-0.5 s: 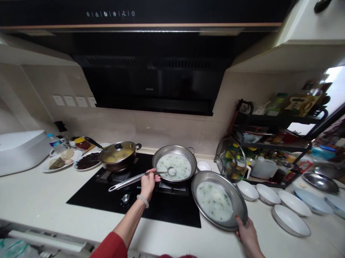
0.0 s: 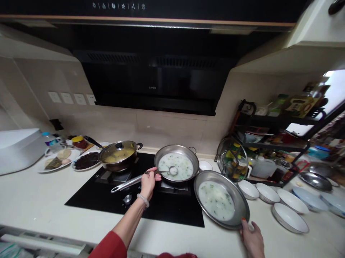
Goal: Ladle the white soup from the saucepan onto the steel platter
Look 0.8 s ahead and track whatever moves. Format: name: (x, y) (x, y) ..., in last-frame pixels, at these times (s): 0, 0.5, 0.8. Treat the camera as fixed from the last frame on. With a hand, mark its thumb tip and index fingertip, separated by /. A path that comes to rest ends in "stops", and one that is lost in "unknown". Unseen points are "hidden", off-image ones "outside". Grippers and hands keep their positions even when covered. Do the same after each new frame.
long steel ladle: (160, 172) (162, 171) (170, 170)
left hand: (154, 171)/(156, 168) (154, 170)/(157, 167) (163, 169)/(165, 167)

